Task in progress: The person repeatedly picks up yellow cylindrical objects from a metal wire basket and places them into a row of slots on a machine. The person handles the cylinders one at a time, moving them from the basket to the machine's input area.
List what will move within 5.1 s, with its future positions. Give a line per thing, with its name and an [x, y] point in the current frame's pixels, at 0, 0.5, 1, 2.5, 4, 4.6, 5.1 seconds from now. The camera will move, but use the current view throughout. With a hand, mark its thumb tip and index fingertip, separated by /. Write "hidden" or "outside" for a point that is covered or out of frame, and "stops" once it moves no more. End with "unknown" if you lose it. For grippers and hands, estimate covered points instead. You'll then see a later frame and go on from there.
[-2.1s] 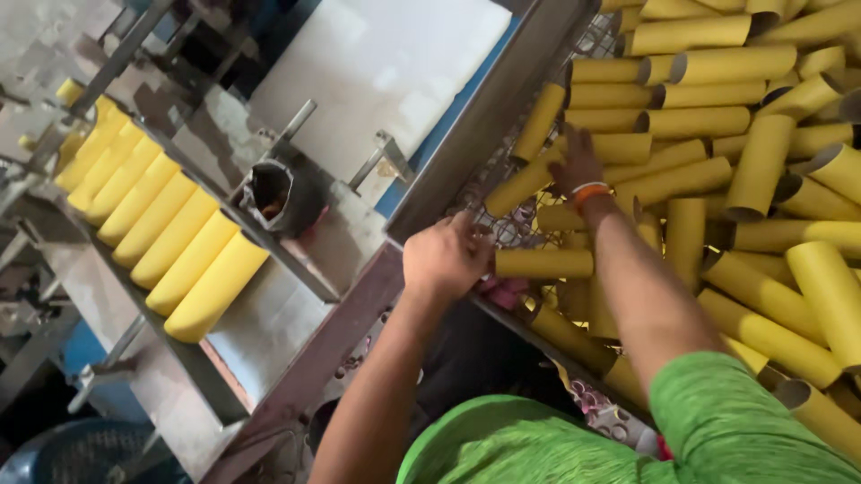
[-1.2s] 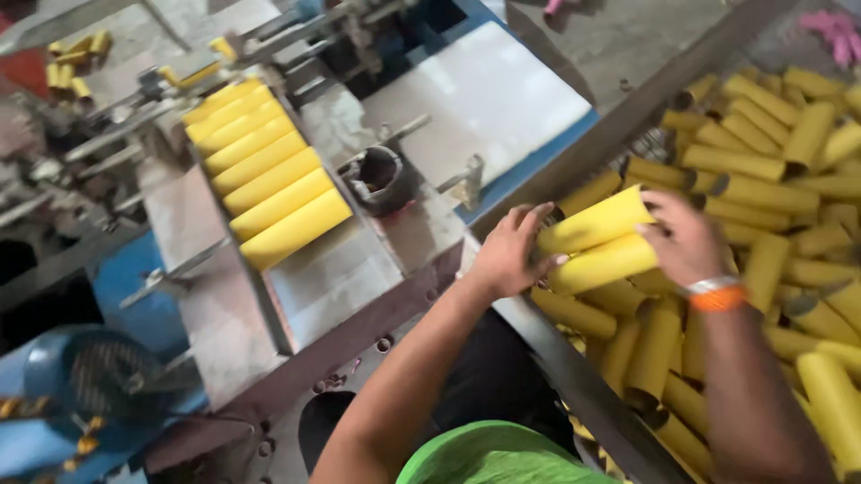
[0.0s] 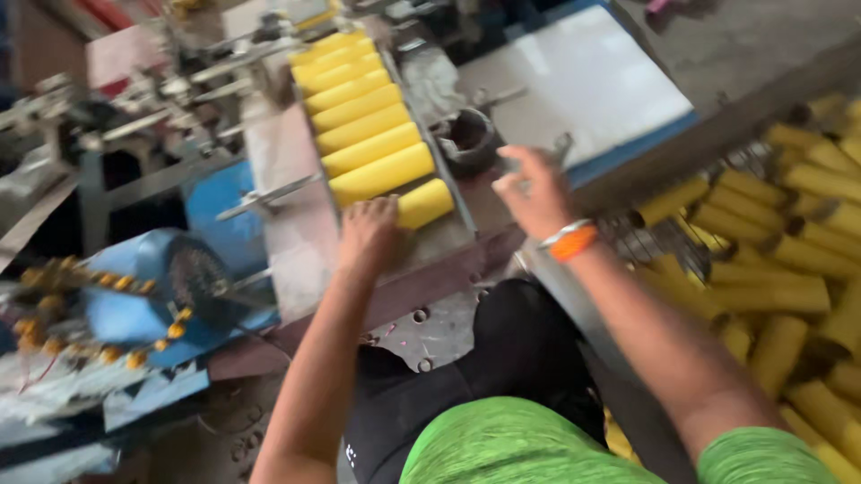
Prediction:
yellow cardboard tube: [401, 211] [335, 111] stops
yellow cardboard tube: hidden [651, 264] [669, 275] [442, 140] [345, 131] stops
yellow cardboard tube: [694, 272] [694, 272] [661, 280] [450, 188] [357, 158] stops
yellow cardboard tube: hidden hidden hidden hidden hidden [665, 214] [379, 201]
yellow cardboard tube: hidden hidden hidden hidden hidden [674, 275] [460, 210]
left hand: [408, 231]/[394, 194] [581, 256]/[588, 224] [627, 263]/[620, 247] [462, 234]/[411, 139] [622, 263]/[607, 251] [631, 271]/[624, 184] [369, 212]/[368, 178]
right hand: [504, 190]/[510, 160] [690, 291]/[709, 281] [630, 304]/[647, 288] [491, 139]/[486, 113] [628, 273]/[621, 252] [726, 228]/[724, 209] [508, 162]/[501, 138]

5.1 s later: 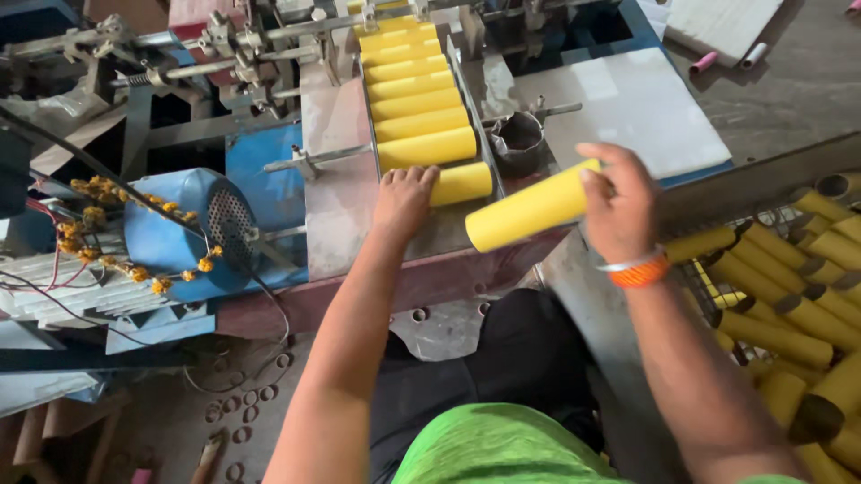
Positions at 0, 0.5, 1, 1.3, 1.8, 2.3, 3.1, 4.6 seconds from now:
yellow cardboard tube: [439, 187] [434, 147] stops
yellow cardboard tube: [534, 206] [447, 198] [417, 102] stops
yellow cardboard tube: hidden hidden hidden hidden hidden [715, 265] [451, 196] [419, 121]
yellow cardboard tube: hidden hidden hidden hidden hidden [715, 323] [475, 225] [424, 144]
left hand: [425, 196]/[434, 164] [458, 225]/[450, 176] [598, 273]/[608, 241] [685, 287]/[675, 271] [671, 283]/[654, 269] [687, 300]/[705, 226] [450, 210]/[448, 179] [645, 345]/[648, 298]
right hand: [589, 172]/[590, 147] [516, 186]/[526, 161] [669, 315]/[674, 307] [602, 321]/[611, 311] [635, 324]/[648, 312] [747, 329]/[778, 296] [497, 212]/[526, 176] [651, 309]/[646, 300]

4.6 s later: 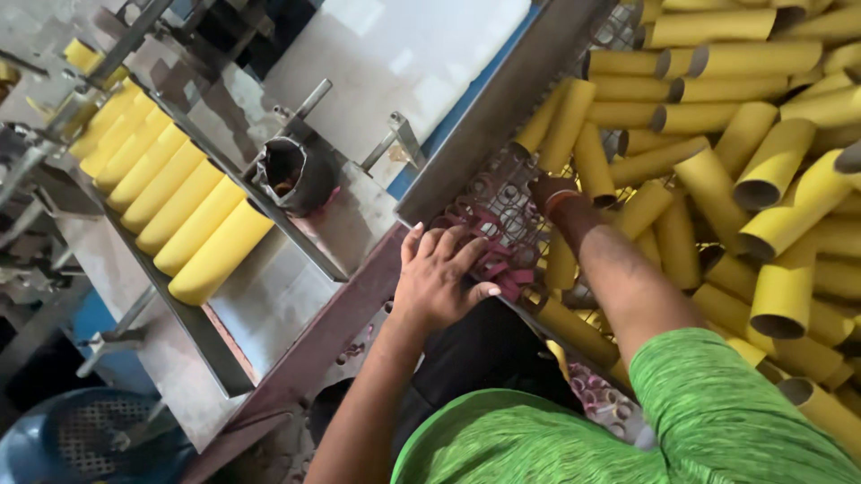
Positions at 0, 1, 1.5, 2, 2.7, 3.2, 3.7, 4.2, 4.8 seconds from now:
yellow cardboard tube: hidden [238, 282] [179, 238] stops
yellow cardboard tube: hidden [355, 278] [278, 270] [230, 282] [191, 247] stops
yellow cardboard tube: hidden hidden hidden hidden [566, 129] [541, 122] [526, 194] [253, 269] [165, 241]
yellow cardboard tube: hidden hidden hidden hidden [586, 159] [569, 113] [575, 216] [394, 240] [278, 271]
left hand: [500, 290]/[482, 239] [280, 286]/[233, 249] [301, 287]/[248, 247] [291, 282]/[248, 244] [518, 230]/[498, 216] [503, 228]/[488, 224] [493, 253]/[455, 172] [298, 268]/[259, 229] [302, 291]/[259, 254]
right hand: [540, 196]/[533, 188] [357, 206]/[353, 183] [267, 225]/[257, 211] [553, 161]/[556, 146] [555, 196]/[545, 182] [542, 156]/[546, 122] [622, 161]/[593, 149] [429, 196]/[414, 182] [312, 224]/[299, 212]

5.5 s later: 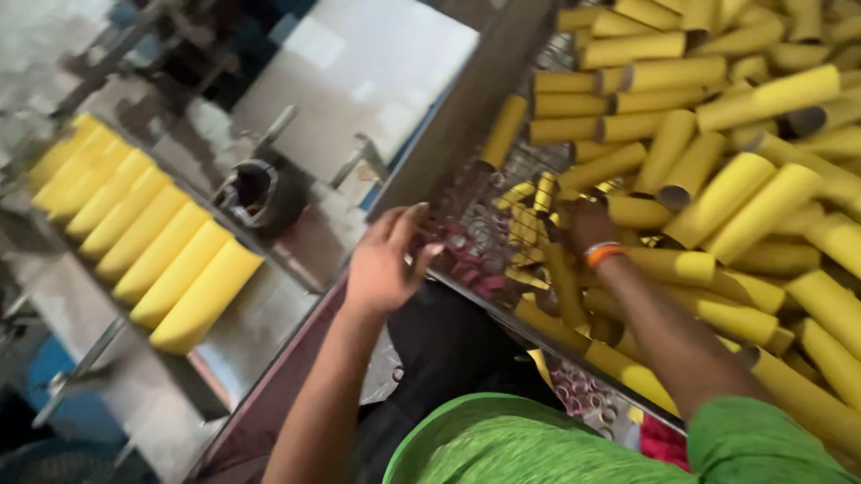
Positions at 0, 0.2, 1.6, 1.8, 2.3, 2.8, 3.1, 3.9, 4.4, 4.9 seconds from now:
yellow cardboard tube: hidden hidden [496, 221] [421, 187] [205, 269] [126, 259] stops
yellow cardboard tube: hidden hidden [529, 247] [467, 257] [296, 267] [215, 302] [213, 291] [137, 268] stops
left hand: [430, 250]/[416, 208] [473, 241]/[463, 222] [451, 230]/[428, 184] [434, 265]/[380, 177] [228, 283]/[185, 250] [255, 307]/[208, 271] [258, 295]/[206, 256] [473, 245]/[455, 233] [464, 241]/[442, 216] [379, 284]/[262, 201]
right hand: [564, 224]/[558, 212] [553, 215]/[541, 204] [530, 189]/[510, 187] [504, 157]/[500, 139] [328, 179]/[325, 161] [289, 236]/[268, 223] [521, 186]/[523, 169] [485, 198]/[481, 184] [498, 222]/[508, 200] [356, 191]/[349, 181]

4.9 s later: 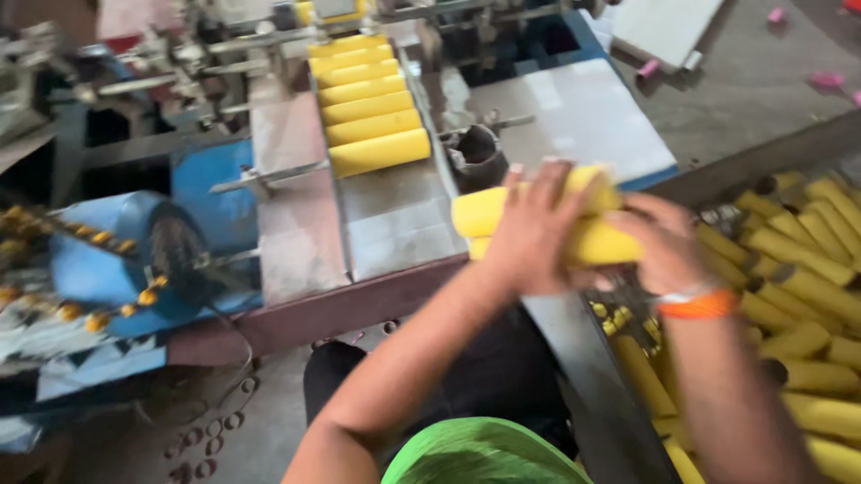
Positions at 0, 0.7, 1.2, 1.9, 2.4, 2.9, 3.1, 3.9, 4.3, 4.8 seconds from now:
yellow cardboard tube: [531, 202] [399, 183] [387, 133] stops
yellow cardboard tube: [558, 243] [409, 210] [396, 155] stops
yellow cardboard tube: hidden hidden hidden hidden [531, 217] [399, 202] [396, 161] stops
yellow cardboard tube: hidden hidden hidden hidden [604, 276] [509, 242] [459, 230] [404, 182] stops
left hand: [600, 288]/[597, 174] [417, 237]/[411, 173] [645, 326]/[627, 296] [642, 308]/[634, 277] [532, 246]/[534, 184] [443, 219]/[428, 171] [466, 262]/[465, 207] [615, 312]/[624, 295] [627, 306]/[624, 298] [629, 301]/[620, 299]
right hand: [618, 215]/[607, 206] [652, 290]/[667, 275] [616, 371]/[630, 342] [676, 350]/[672, 344] [664, 248]/[675, 224] [556, 209]/[556, 202] [539, 224]/[541, 208] [644, 361]/[662, 346] [665, 353]/[672, 320] [724, 365]/[725, 369]

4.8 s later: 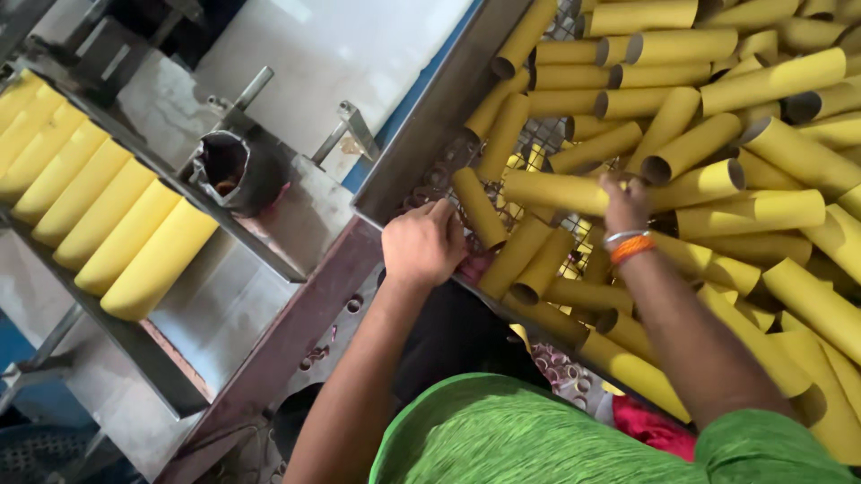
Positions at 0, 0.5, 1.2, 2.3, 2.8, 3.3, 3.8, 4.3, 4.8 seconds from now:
yellow cardboard tube: hidden [529, 259] [222, 254] [110, 227] stops
yellow cardboard tube: [562, 194] [516, 240] [355, 263] [181, 282] [131, 249] stops
yellow cardboard tube: hidden hidden hidden hidden hidden [524, 183] [130, 314] [136, 298] [123, 257]
yellow cardboard tube: hidden hidden hidden hidden [498, 198] [522, 224] [161, 367] [169, 315] [149, 283]
left hand: [456, 219]/[447, 222] [450, 226]/[442, 228] [260, 263]/[205, 222] [257, 275]/[202, 238] [454, 241]/[446, 234] [468, 271]/[436, 197] [309, 300]/[183, 241] [245, 298]/[181, 247] [475, 248]/[454, 188]
right hand: [605, 177]/[610, 179] [552, 253]/[530, 228] [359, 213]/[346, 174] [553, 168]/[559, 157] [531, 216]/[525, 187] [588, 172]/[572, 163] [302, 206]/[276, 206] [362, 181]/[345, 165] [541, 243]/[552, 203]

